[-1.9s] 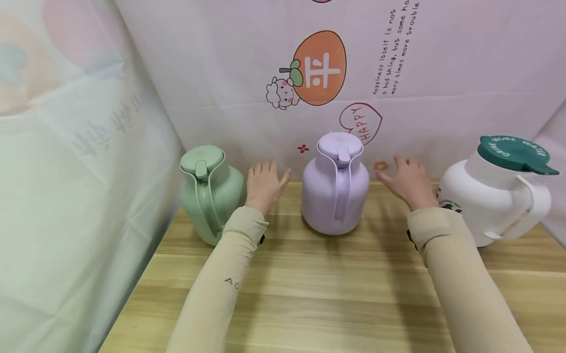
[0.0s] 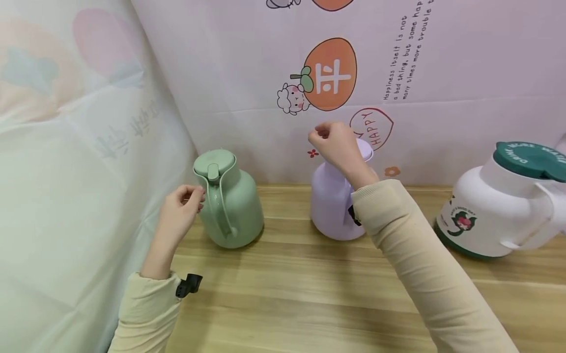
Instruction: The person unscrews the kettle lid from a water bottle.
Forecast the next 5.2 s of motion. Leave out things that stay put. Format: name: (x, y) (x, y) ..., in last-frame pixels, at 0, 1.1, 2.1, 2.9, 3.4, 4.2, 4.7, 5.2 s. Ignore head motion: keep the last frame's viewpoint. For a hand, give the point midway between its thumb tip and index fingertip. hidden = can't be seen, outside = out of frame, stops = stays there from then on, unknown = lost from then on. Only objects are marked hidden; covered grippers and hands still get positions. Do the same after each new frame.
green thermos jug: (230, 205) (228, 202) (244, 205) (252, 208) stops
green screw lid with white stopper: (215, 164) (215, 164) (233, 163) (241, 164) stops
left hand: (210, 189) (219, 188) (244, 191) (252, 194) stops
right hand: (319, 131) (274, 159) (250, 165) (252, 166) (253, 168) (258, 163) (259, 166) (265, 159)

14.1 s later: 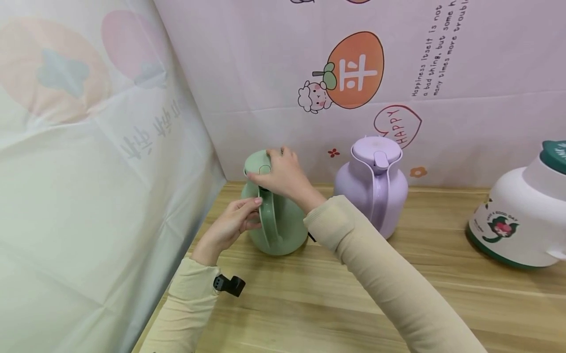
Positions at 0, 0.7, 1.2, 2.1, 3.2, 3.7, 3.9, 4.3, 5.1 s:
right hand: (264, 163) (265, 161) (264, 161) (264, 161) (270, 165) (269, 163) (270, 164) (281, 163) (272, 168)

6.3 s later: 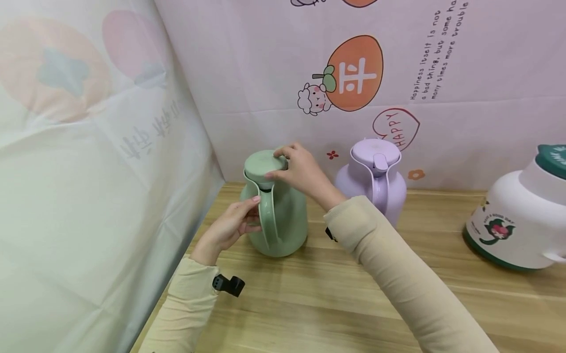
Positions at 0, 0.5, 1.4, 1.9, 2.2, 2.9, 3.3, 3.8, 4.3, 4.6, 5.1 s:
right hand: (276, 166) (279, 161) (275, 164) (264, 169) (271, 167) (264, 169) (272, 166) (268, 168) (276, 164) (268, 156) (265, 162)

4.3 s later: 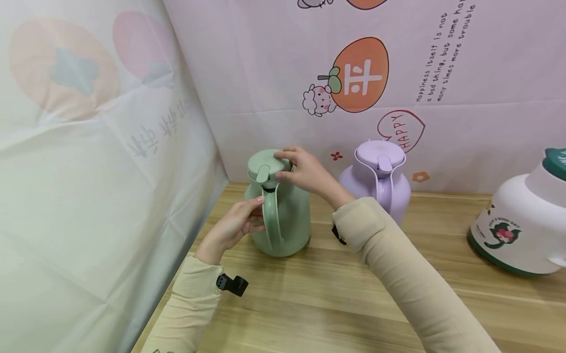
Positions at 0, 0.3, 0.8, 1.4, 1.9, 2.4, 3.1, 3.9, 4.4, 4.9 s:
green screw lid with white stopper: (269, 165) (267, 165) (267, 164) (267, 164) (268, 160) (284, 150) (312, 166) (319, 191) (327, 203) (327, 216)
right hand: (280, 164) (273, 156) (270, 162) (273, 162) (276, 155) (298, 143) (325, 164) (330, 186) (340, 200) (337, 214)

